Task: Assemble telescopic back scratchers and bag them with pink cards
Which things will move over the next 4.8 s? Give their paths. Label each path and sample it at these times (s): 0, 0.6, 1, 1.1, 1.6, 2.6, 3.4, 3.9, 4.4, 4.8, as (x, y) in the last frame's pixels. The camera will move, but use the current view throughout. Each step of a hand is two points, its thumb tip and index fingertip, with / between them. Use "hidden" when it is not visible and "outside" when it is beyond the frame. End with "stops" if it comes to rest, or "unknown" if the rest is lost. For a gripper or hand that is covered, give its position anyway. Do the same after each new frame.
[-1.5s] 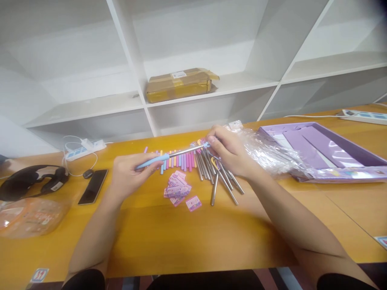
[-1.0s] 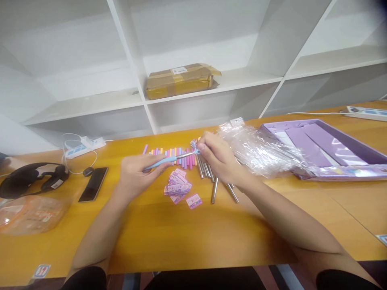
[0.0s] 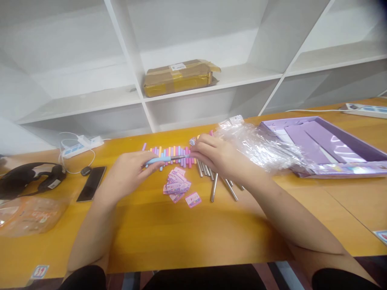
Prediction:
blue telescopic back scratcher: (175, 158) (165, 162) (161, 162) (160, 159) (182, 127) (187, 122) (187, 125) (189, 127) (172, 157) (175, 153)
left hand: (161, 163)/(159, 162) (163, 161)/(163, 164) (151, 154)/(152, 164) (148, 151)/(149, 163) (82, 142)/(78, 153) (92, 142)/(86, 151) (87, 139)/(81, 152) (110, 141)/(109, 153) (160, 159)/(163, 162) (170, 157)/(169, 157)
right hand: (193, 155)/(193, 156) (190, 157)/(183, 161) (188, 156)/(181, 161) (190, 154)/(183, 158) (281, 100)/(271, 106) (289, 102)/(274, 101) (278, 105)/(270, 106) (266, 107)/(254, 106) (191, 154)/(187, 155) (190, 153)/(190, 152)

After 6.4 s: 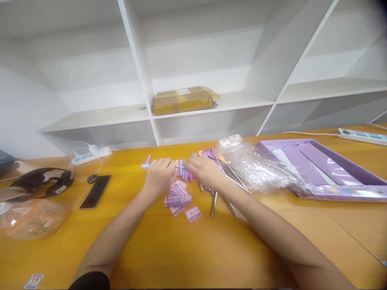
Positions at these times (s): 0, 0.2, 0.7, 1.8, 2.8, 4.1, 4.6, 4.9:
blue telescopic back scratcher: (174, 167) (174, 166) (190, 139) (189, 139) (187, 141) (178, 167) stops
left hand: (171, 169)/(172, 170) (169, 166)/(170, 169) (121, 149)/(122, 153) (126, 150)/(125, 154) (121, 155)/(118, 158) (174, 170)/(173, 171) stops
right hand: (189, 167)/(184, 166) (190, 164)/(184, 164) (262, 128)/(254, 129) (256, 133)/(249, 131) (257, 133)/(249, 133) (192, 168)/(188, 167) (188, 168)/(189, 168) (187, 168)/(189, 169)

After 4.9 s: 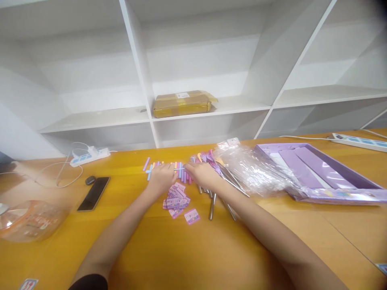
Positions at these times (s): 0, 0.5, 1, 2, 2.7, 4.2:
blue telescopic back scratcher: (175, 169) (175, 168) (172, 152) (187, 141) stops
left hand: (172, 171)/(172, 173) (171, 170)/(171, 173) (146, 156)/(146, 162) (124, 152)/(120, 156) (125, 152)/(123, 156) (129, 152)/(133, 151)
right hand: (186, 171)/(188, 172) (190, 171)/(188, 171) (216, 151)/(208, 149) (258, 135)/(251, 133) (253, 135)/(248, 133) (256, 135)/(249, 134)

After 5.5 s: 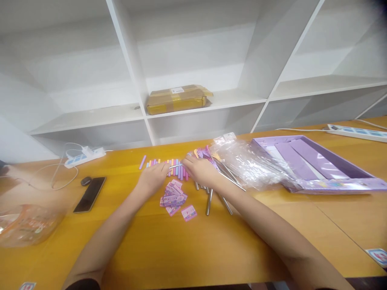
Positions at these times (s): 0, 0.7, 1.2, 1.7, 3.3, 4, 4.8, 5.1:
blue telescopic back scratcher: (172, 167) (177, 169) (175, 168) (172, 165) (194, 169) (202, 150) (186, 167) (188, 166)
clear plastic sleeve bag: hidden hidden hidden (241, 154) (194, 177) (175, 154) (144, 153) (144, 154)
left hand: (163, 170)/(165, 173) (173, 177)/(172, 178) (167, 174)/(165, 177) (167, 172)/(166, 175) (195, 195)/(195, 197) (186, 176)/(184, 179) (155, 154)/(156, 153) (156, 155)/(156, 154)
right hand: (185, 167)/(186, 168) (185, 162)/(186, 160) (189, 160)/(190, 159) (229, 148)/(236, 145) (198, 158)/(200, 152) (200, 145)/(196, 149) (183, 169)/(191, 179) (187, 166)/(199, 176)

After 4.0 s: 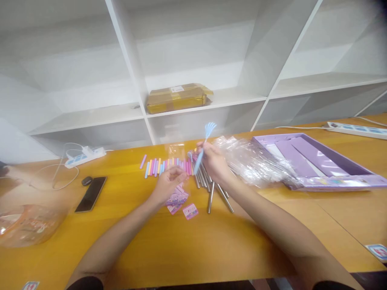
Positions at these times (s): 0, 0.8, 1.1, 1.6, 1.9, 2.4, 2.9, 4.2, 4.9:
blue telescopic back scratcher: (203, 149) (187, 166) (189, 165) (189, 166) (191, 166) (191, 167) (184, 170) (159, 157) (153, 153)
clear plastic sleeve bag: (176, 153) (145, 152) (145, 153) (146, 155) (148, 154) (147, 154) (151, 158) (142, 151) (151, 151)
left hand: (187, 175)/(185, 178) (156, 153)/(157, 152) (157, 154)/(156, 153) (162, 157)/(161, 155) (162, 156)/(161, 156) (166, 160)/(165, 158) (175, 164)/(175, 164) (162, 155)/(160, 155) (178, 165)/(175, 163)
right hand: (201, 143)/(197, 148) (184, 168)/(192, 178) (189, 165)/(200, 175) (188, 166)/(200, 176) (190, 165)/(201, 174) (188, 168)/(194, 178) (182, 171)/(178, 160) (186, 165)/(188, 164) (182, 184)/(177, 169)

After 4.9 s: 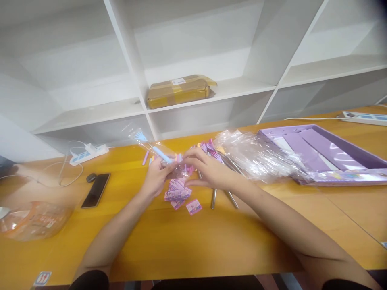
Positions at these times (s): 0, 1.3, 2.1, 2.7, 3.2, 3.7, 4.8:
blue telescopic back scratcher: (154, 149) (169, 146) (169, 147) (168, 145) (167, 147) (167, 147) (153, 171)
clear plastic sleeve bag: (152, 147) (164, 138) (162, 137) (160, 134) (159, 135) (158, 134) (156, 171)
left hand: (180, 161)/(177, 159) (185, 178)/(187, 160) (185, 177)/(186, 162) (183, 170)/(186, 166) (181, 172)/(186, 158) (179, 171)/(186, 161) (152, 149)/(152, 157)
right hand: (185, 180)/(179, 165) (183, 171)/(185, 169) (183, 170)/(184, 160) (181, 168)/(187, 175) (183, 165)/(189, 175) (184, 163)/(189, 175) (185, 198)/(186, 189)

